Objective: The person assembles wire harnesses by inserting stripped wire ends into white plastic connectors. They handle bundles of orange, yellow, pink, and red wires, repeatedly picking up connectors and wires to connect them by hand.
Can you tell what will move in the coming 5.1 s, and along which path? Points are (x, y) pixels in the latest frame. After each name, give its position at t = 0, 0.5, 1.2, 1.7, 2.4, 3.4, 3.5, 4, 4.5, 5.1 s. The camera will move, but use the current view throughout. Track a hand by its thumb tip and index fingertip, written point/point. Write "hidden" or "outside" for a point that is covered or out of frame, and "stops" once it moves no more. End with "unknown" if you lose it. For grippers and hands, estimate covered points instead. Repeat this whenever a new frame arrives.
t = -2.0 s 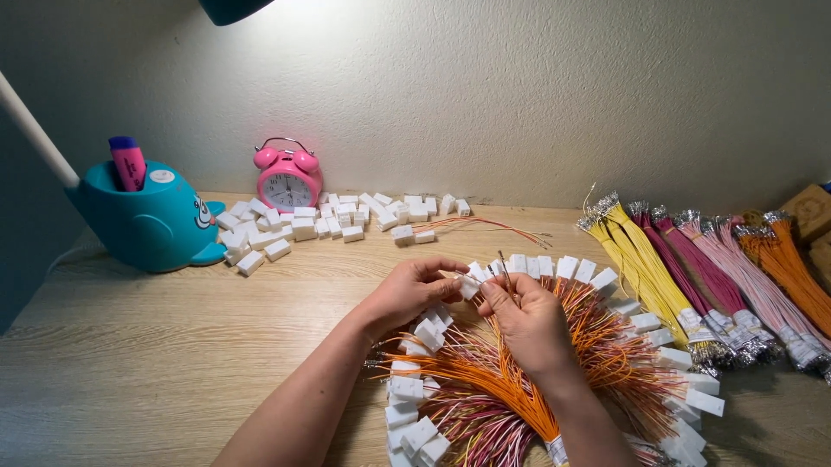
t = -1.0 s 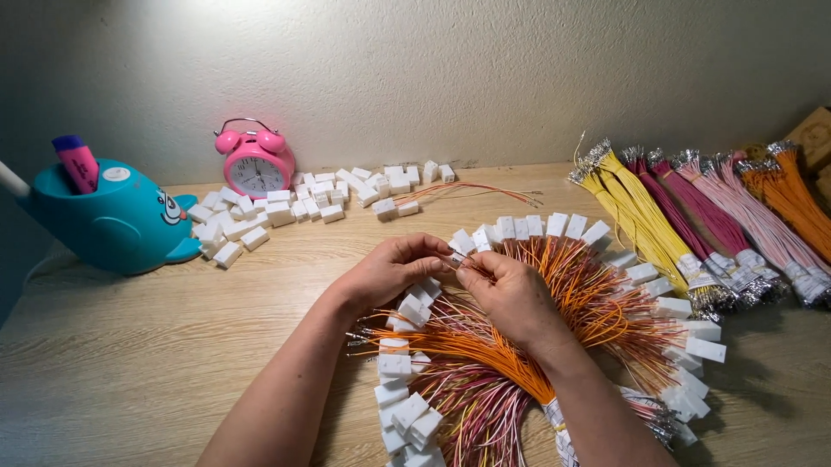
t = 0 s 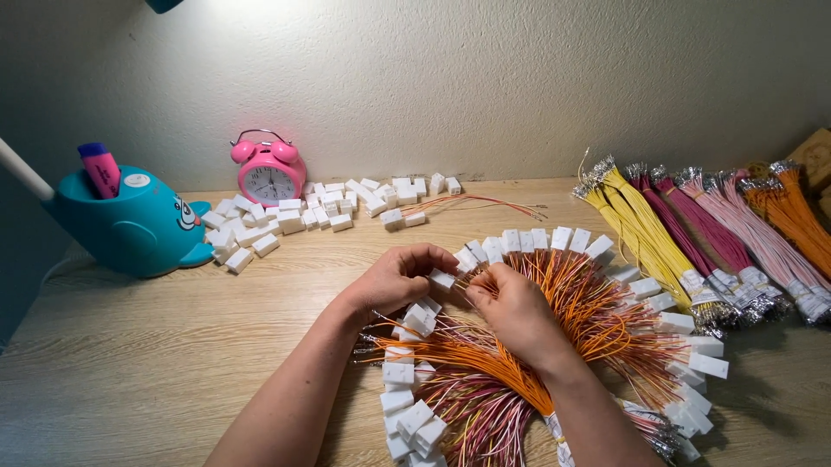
few orange wires with metal tips: (471, 285) (479, 273) (487, 275) (481, 278) (476, 283) (474, 282) (474, 281) (475, 282) (479, 273) (474, 273)
left hand: (428, 289)/(460, 265) (445, 277)/(457, 265) (451, 266)/(460, 269) (450, 264)/(458, 268) (450, 261)/(456, 265) (456, 270)/(459, 268) (457, 272)/(461, 269) (459, 274)/(461, 268) (461, 272)/(466, 268) (465, 263)/(465, 255)
right hand: (470, 296)/(472, 296) (476, 283)/(476, 289) (476, 292)/(487, 302) (475, 291)/(486, 300) (471, 294)/(480, 300) (472, 291)/(473, 294) (473, 290)/(473, 292) (469, 287)/(470, 295) (470, 284)/(471, 293) (471, 281)/(469, 274)

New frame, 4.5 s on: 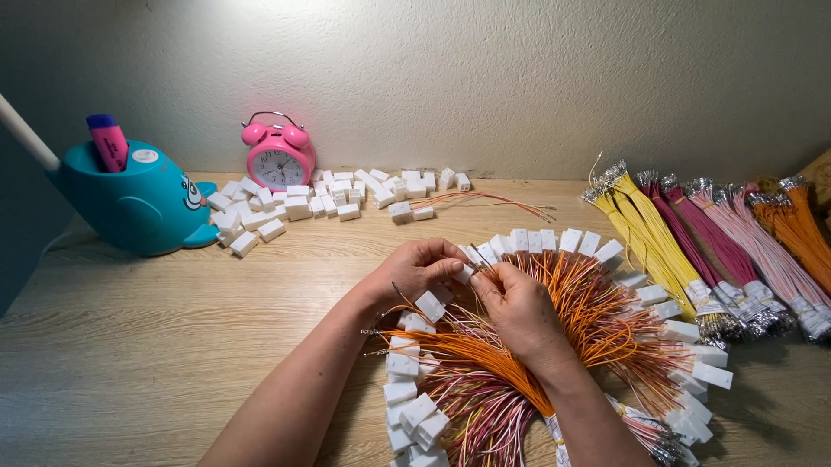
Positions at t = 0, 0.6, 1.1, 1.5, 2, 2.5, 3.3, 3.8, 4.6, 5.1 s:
white plastic connector: hidden hidden hidden hidden hidden hidden (443, 292) (458, 282) stops
few orange wires with metal tips: (487, 271) (483, 271) (482, 277) (496, 266) (494, 264) (482, 264) (503, 261) (508, 261) (494, 264) (494, 262)
left hand: (469, 269)/(474, 266) (473, 261)/(473, 252) (469, 268)/(473, 261) (468, 271)/(468, 269) (464, 267)/(465, 271) (459, 267)/(471, 267) (429, 295)/(468, 286) (455, 281)/(475, 276) (461, 256)/(472, 268) (463, 256)/(470, 272)
right hand: (477, 281)/(478, 290) (479, 278)/(477, 272) (479, 281)/(473, 279) (477, 280)/(472, 280) (481, 271)/(482, 269) (472, 277)/(470, 287) (490, 267)/(487, 279) (496, 268)/(489, 283) (474, 295)/(483, 302) (478, 292)/(485, 300)

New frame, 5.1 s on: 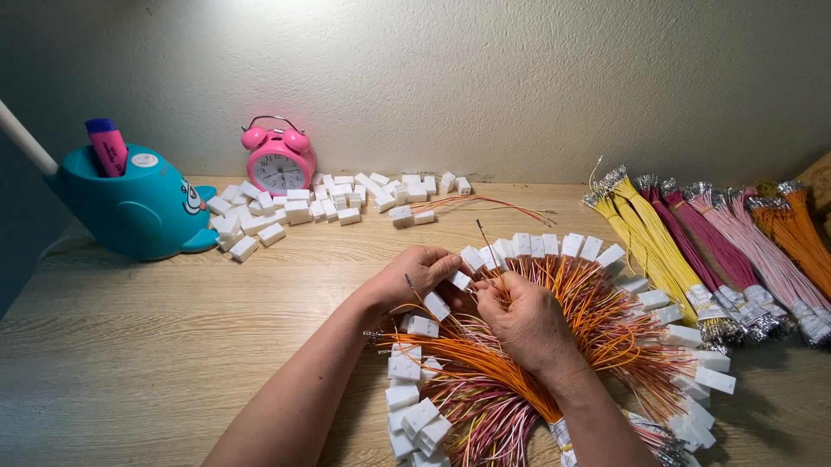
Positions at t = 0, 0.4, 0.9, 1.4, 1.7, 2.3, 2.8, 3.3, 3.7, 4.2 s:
few orange wires with metal tips: (496, 266) (486, 272) (483, 273) (473, 277) (483, 277) (510, 263) (519, 254) (497, 271) (487, 275) (482, 281)
left hand: (465, 259)/(472, 276) (472, 260)/(474, 281) (465, 260)/(467, 276) (465, 264)/(463, 274) (468, 262)/(466, 276) (468, 268)/(466, 273) (464, 265)/(467, 259) (472, 288)/(472, 267) (467, 282)/(465, 278) (458, 262)/(464, 266)
right hand: (480, 296)/(487, 304) (477, 294)/(483, 302) (477, 296)/(479, 300) (473, 296)/(474, 298) (476, 295)/(476, 298) (493, 272)/(487, 288) (502, 262)/(497, 262) (491, 277)/(477, 280) (484, 284)/(468, 286) (483, 290)/(464, 292)

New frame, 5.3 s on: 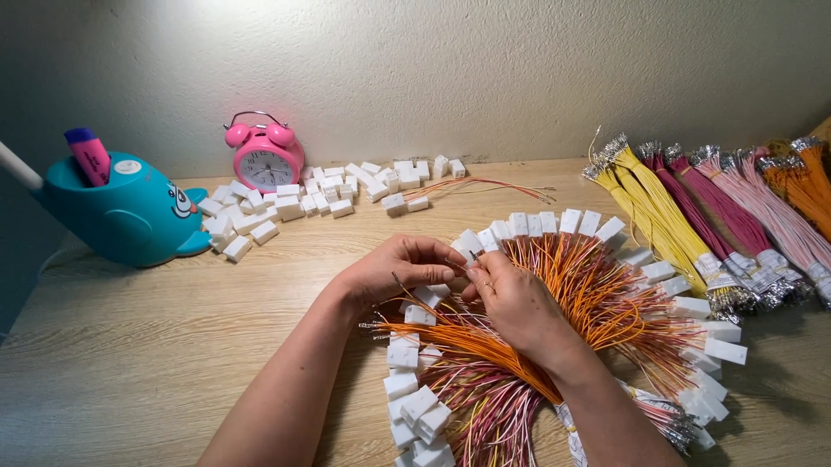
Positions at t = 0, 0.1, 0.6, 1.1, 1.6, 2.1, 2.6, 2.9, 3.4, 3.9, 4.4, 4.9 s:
white plastic connector: hidden hidden (437, 287) (437, 287) (437, 287) (437, 287) (435, 278) (429, 285) (448, 265) (448, 259) stops
few orange wires with metal tips: (478, 266) (480, 263) (490, 259) (491, 256) (488, 252) (492, 251) (493, 250) (492, 249) (490, 250) (486, 263) stops
bundle of orange wires: (480, 348) (480, 348) (480, 348) (480, 348) (481, 374) (477, 350) stops
left hand: (460, 280)/(469, 263) (452, 279)/(466, 263) (428, 292)/(453, 280) (426, 307)/(442, 286) (417, 382)/(424, 382) (338, 297)/(375, 275) (434, 280)/(441, 271) (427, 288)/(440, 278) (447, 261)/(454, 259) (449, 243)/(457, 250) stops
right hand: (472, 270)/(468, 282) (471, 269)/(468, 279) (488, 255)/(480, 269) (488, 254)/(484, 265) (486, 255)/(487, 262) (486, 256)/(481, 264) (490, 253)/(485, 263) (488, 253)/(484, 262) (489, 252)/(485, 262) (468, 279)/(473, 287) stops

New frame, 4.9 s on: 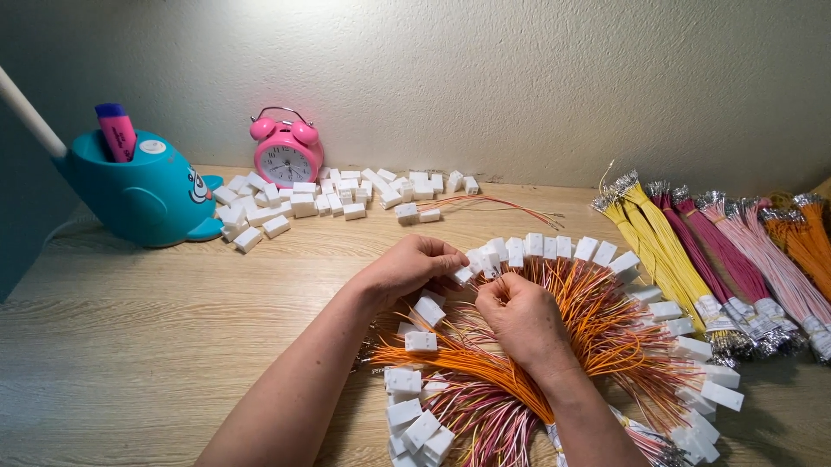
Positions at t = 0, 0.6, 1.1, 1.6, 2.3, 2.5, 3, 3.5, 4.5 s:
white plastic connector: (464, 274) (467, 274) (469, 278) (470, 280) (469, 271) (476, 266) (474, 270) (476, 272) (480, 264)
few orange wires with metal tips: (495, 280) (494, 281) (489, 285) (488, 286) (496, 269) (491, 273) (487, 279) (490, 280) (511, 268)
left hand: (466, 263)/(468, 268) (471, 268)/(468, 268) (471, 272)/(469, 269) (471, 272)/(470, 269) (466, 261)/(470, 257) (473, 267)/(480, 257) (474, 267)/(473, 272) (472, 280)/(476, 271) (472, 264)/(457, 276)
right hand: (481, 298)/(485, 306) (482, 294)/(481, 300) (482, 293)/(481, 299) (481, 293)/(481, 301) (488, 277)/(481, 274) (483, 281)/(473, 278) (480, 286)/(473, 280) (483, 284)/(477, 285) (514, 269)/(507, 261)

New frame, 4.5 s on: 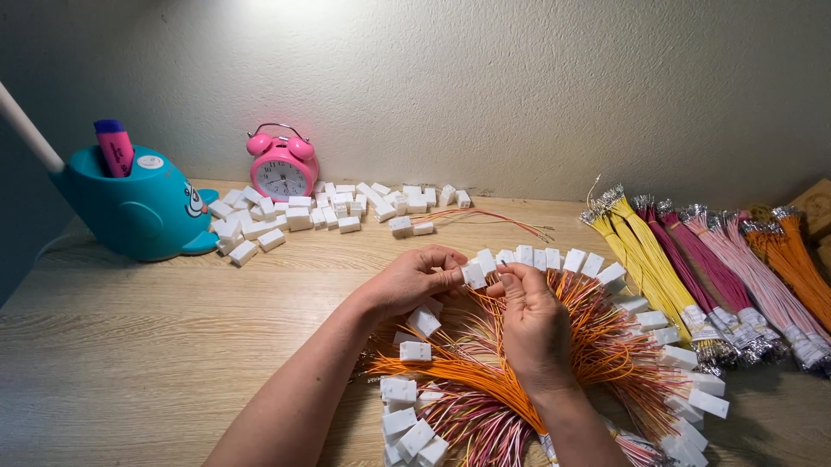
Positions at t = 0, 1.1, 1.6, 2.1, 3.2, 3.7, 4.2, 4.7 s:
white plastic connector: (473, 275) (457, 281) (458, 279) hidden hidden hidden hidden hidden
white plastic connector: hidden (431, 304) (432, 307) (446, 288) (450, 284) (455, 281) (456, 284) (460, 288)
few orange wires with metal tips: (503, 279) (470, 296) (476, 292) (474, 285) (473, 294) (475, 294) (483, 292) (482, 299)
left hand: (464, 276)/(451, 287) (451, 275)/(460, 266) (428, 304)/(442, 302) (449, 283)/(461, 285) (453, 272)/(462, 276) (455, 268)/(462, 270) (457, 272)/(461, 272) (460, 278)/(462, 275)
right hand: (505, 280)/(499, 272) (470, 302)/(468, 304) (477, 294)/(471, 302) (485, 289)/(475, 301) (476, 299)/(476, 311) (477, 296)/(476, 306) (481, 295)/(481, 303) (475, 295)/(472, 300)

